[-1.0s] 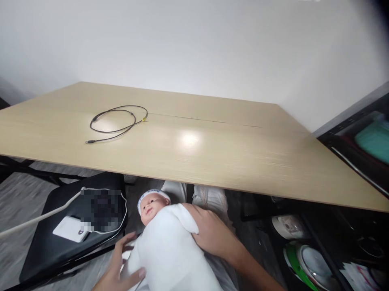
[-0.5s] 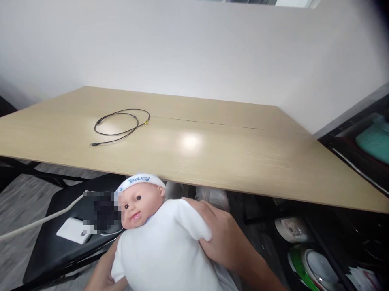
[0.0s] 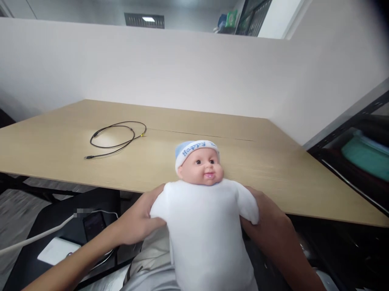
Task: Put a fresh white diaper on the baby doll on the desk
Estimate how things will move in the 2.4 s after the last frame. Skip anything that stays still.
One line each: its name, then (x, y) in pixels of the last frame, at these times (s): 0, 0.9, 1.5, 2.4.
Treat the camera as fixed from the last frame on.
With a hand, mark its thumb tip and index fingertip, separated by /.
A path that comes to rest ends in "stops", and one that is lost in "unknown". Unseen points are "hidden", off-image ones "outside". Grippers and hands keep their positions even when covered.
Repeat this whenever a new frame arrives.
baby doll in white clothes: (205, 226) (194, 161) (196, 138) (196, 134)
left hand: (164, 219)/(181, 188) (174, 147)/(172, 141) (179, 129)/(176, 124) (170, 128)/(168, 124)
right hand: (238, 207)/(238, 188) (214, 153)/(217, 147) (210, 132)/(213, 130) (221, 133)/(221, 130)

